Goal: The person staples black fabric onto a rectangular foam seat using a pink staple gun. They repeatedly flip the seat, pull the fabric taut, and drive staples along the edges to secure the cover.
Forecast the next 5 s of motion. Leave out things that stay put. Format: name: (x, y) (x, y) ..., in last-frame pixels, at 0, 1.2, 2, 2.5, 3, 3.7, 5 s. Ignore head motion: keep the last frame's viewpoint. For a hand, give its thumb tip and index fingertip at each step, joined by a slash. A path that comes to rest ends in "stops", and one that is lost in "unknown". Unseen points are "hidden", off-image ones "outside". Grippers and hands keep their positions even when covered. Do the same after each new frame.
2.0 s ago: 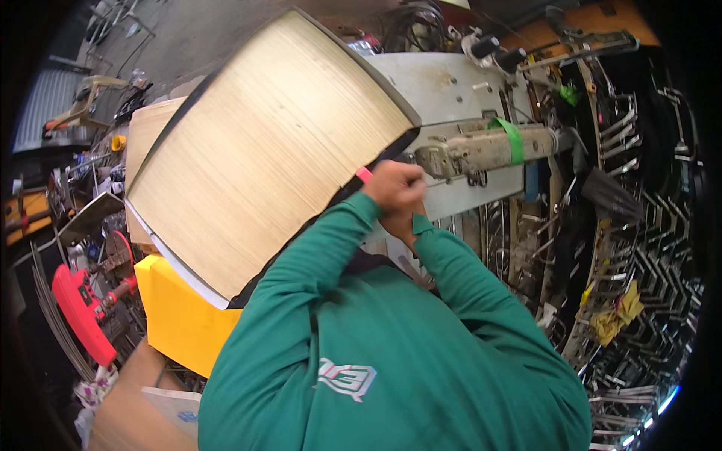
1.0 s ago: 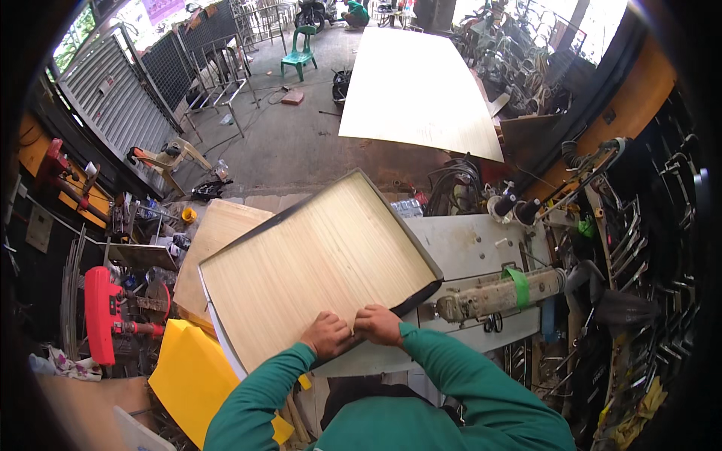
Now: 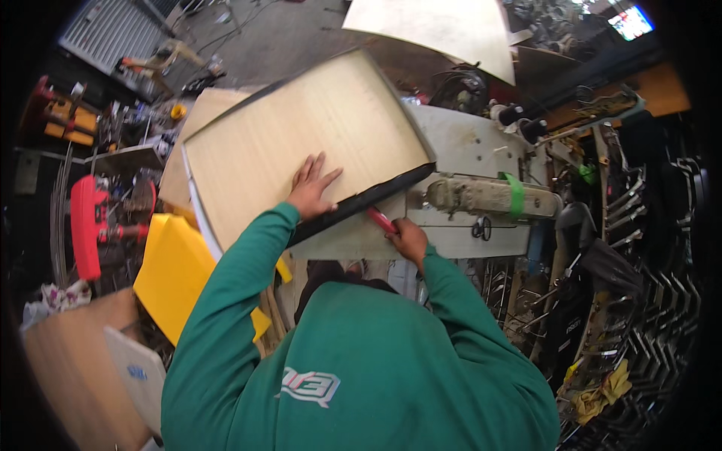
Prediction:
black-covered foam seat with plywood base: (305, 152) (310, 167) (308, 154) (310, 178) (312, 182) (330, 158) (311, 203)
pink staple gun: (386, 223) (379, 222) (428, 214) stops
left hand: (333, 208)/(339, 169) (416, 223)/(406, 224) (216, 211)/(236, 208) (245, 260)/(266, 250) (202, 177)/(215, 183) (229, 400)/(253, 329) (267, 289)/(256, 279)
right hand: (390, 235)/(394, 228) (372, 239)/(373, 223) (383, 209)/(402, 197) (378, 199)/(395, 186) (369, 213)/(389, 210) (336, 184)/(331, 183) (404, 241)/(417, 238)

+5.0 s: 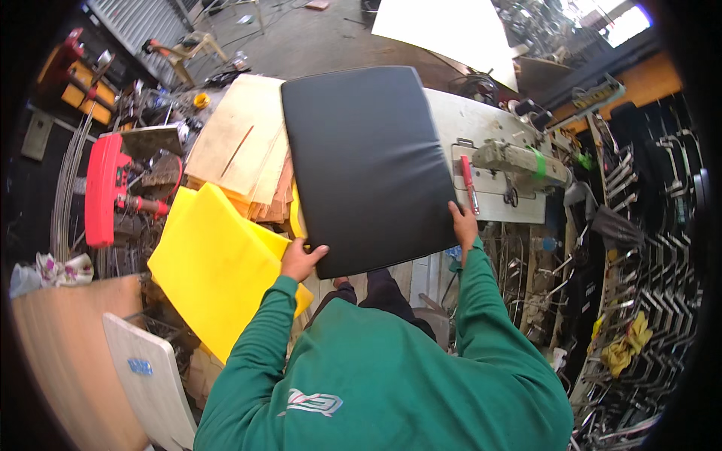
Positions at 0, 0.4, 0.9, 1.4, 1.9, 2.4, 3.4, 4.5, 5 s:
black-covered foam seat with plywood base: (367, 169) (379, 162) (376, 164) (365, 166) (365, 164) (360, 153) (432, 124) (405, 116) (407, 93)
left hand: (325, 247)/(307, 242) (329, 179)/(300, 170) (316, 145)/(300, 144) (292, 121)/(290, 139) (274, 137)/(287, 147) (267, 154)/(285, 153) (313, 44)/(341, 39) (377, 26)/(383, 35) (369, 95)/(322, 58)
right hand: (452, 202)/(458, 204) (457, 202)/(470, 208) (454, 206)/(464, 211) (434, 148)/(439, 153) (447, 161)/(431, 162) (436, 160)/(445, 144) (442, 64)/(438, 67) (387, 23)/(378, 31) (418, 16)/(384, 27)

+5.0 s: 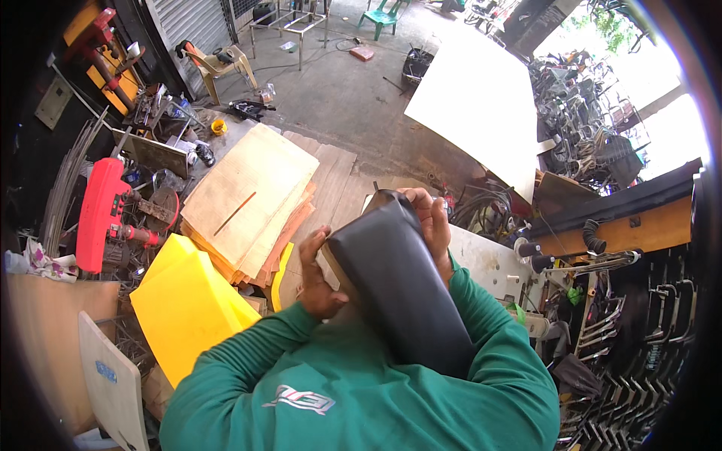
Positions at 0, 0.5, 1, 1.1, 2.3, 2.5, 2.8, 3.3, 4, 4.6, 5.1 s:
black-covered foam seat with plywood base: (400, 282) (396, 278) (399, 286) (401, 286) (407, 288) (375, 306) (349, 320) (355, 316) (356, 313) (361, 306) (352, 318)
left hand: (352, 310)/(320, 230) (347, 289)/(333, 227) (339, 283)/(339, 221) (336, 284)/(335, 224) (357, 249)/(364, 222) (324, 267)/(333, 259) (320, 286)/(321, 280) (359, 273)/(343, 246) (359, 268)/(345, 251) (362, 265)/(347, 248) (360, 267)/(340, 249)
right hand: (448, 196)/(404, 198) (447, 219)/(394, 199) (440, 179)/(433, 177) (468, 168)/(456, 165) (444, 268)/(455, 213) (401, 265)/(408, 236) (383, 282)/(386, 263) (355, 264)/(385, 260) (359, 262)/(380, 257) (355, 280)/(376, 260) (357, 279)/(380, 272)

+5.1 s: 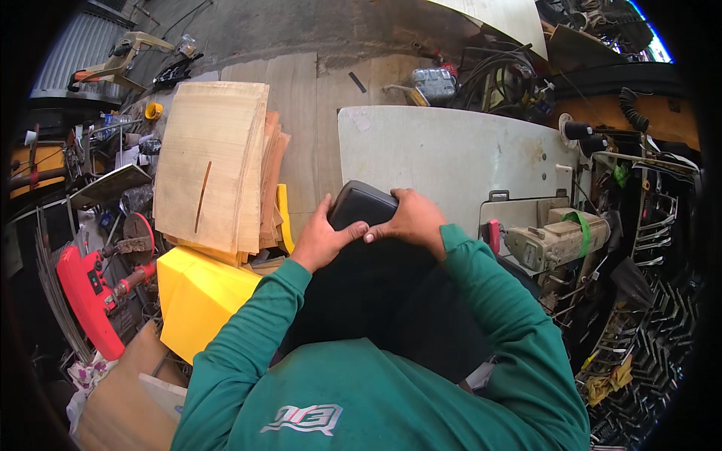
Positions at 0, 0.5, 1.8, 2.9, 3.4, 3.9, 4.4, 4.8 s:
black-covered foam seat with plywood base: (378, 295) (388, 278) (377, 228) (392, 290) (383, 291) (379, 283) (404, 286) (424, 342)
left hand: (366, 224)/(331, 198) (364, 206)/(338, 198) (362, 208)/(346, 185) (339, 203)/(350, 214) (348, 184)/(353, 193) (343, 173)/(344, 181) (346, 180)/(349, 186) (342, 214)/(348, 213)
right hand: (367, 244)/(397, 210) (361, 221)/(390, 190) (361, 219)/(370, 178) (429, 224)/(432, 225) (371, 183)/(365, 198) (352, 182)/(359, 181) (457, 273)/(448, 223) (471, 354)/(497, 297)

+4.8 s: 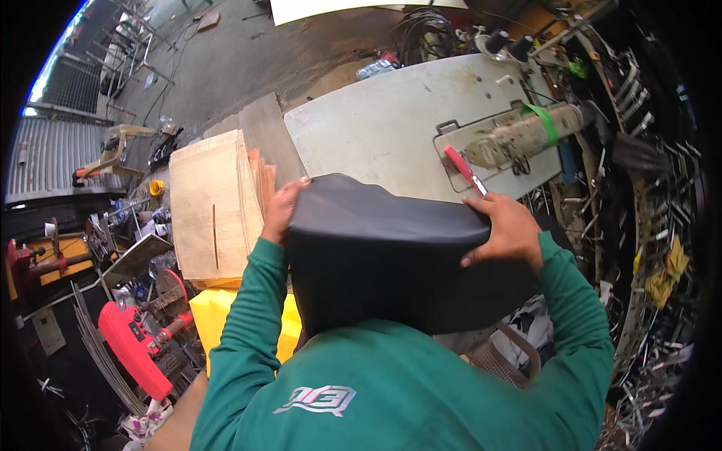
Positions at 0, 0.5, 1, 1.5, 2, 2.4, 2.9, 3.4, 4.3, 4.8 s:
black-covered foam seat with plywood base: (400, 259) (212, 218) (330, 131) (341, 137) (343, 138) (345, 134) (339, 141) (330, 154) (346, 143) (357, 137)
pink staple gun: (465, 170) (465, 170) (465, 170) (465, 170) (465, 170) (450, 164) (367, 252) (391, 240) (435, 219) (435, 219)
left hand: (301, 181)/(309, 182) (75, 353)/(71, 334) (358, 248)/(351, 243) (363, 238)/(342, 234) (346, 244)/(329, 245) (346, 245)/(332, 236) (344, 240)/(341, 222) (399, 246)/(391, 247) (376, 223)/(364, 225) (358, 208)/(338, 170)

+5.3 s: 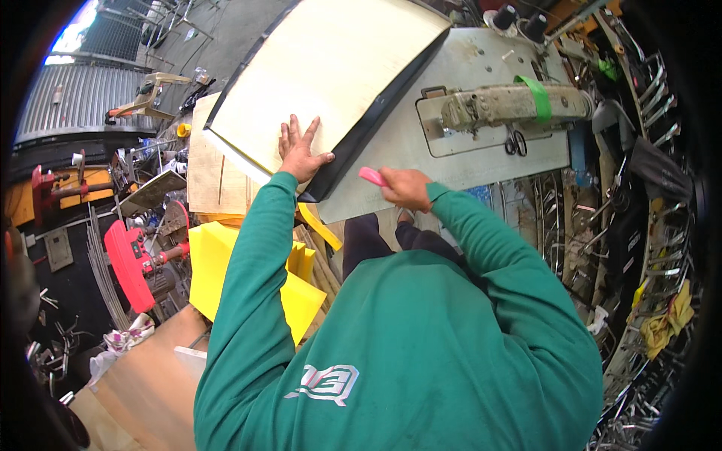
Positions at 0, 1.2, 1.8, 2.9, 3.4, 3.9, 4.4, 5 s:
black-covered foam seat with plywood base: (322, 90) (312, 86) (315, 85) (312, 91) (312, 91) (312, 91) (316, 84) (273, 25)
pink staple gun: (376, 177) (404, 165) (404, 165) hidden (344, 160) (406, 166) (466, 176) (466, 176)
left hand: (332, 157)/(318, 119) (338, 174)/(323, 139) (346, 153)/(334, 153) (365, 113)/(367, 107) (371, 153)/(361, 154) (301, 224)/(311, 224) (248, 177)/(270, 175) (208, 160)/(154, 167)
right hand: (384, 190)/(387, 179) (380, 152)/(375, 133) (355, 143)/(357, 137) (375, 167)/(382, 156) (355, 188)/(365, 176) (412, 162)/(417, 138) (390, 112)/(365, 71) (291, 6)/outside

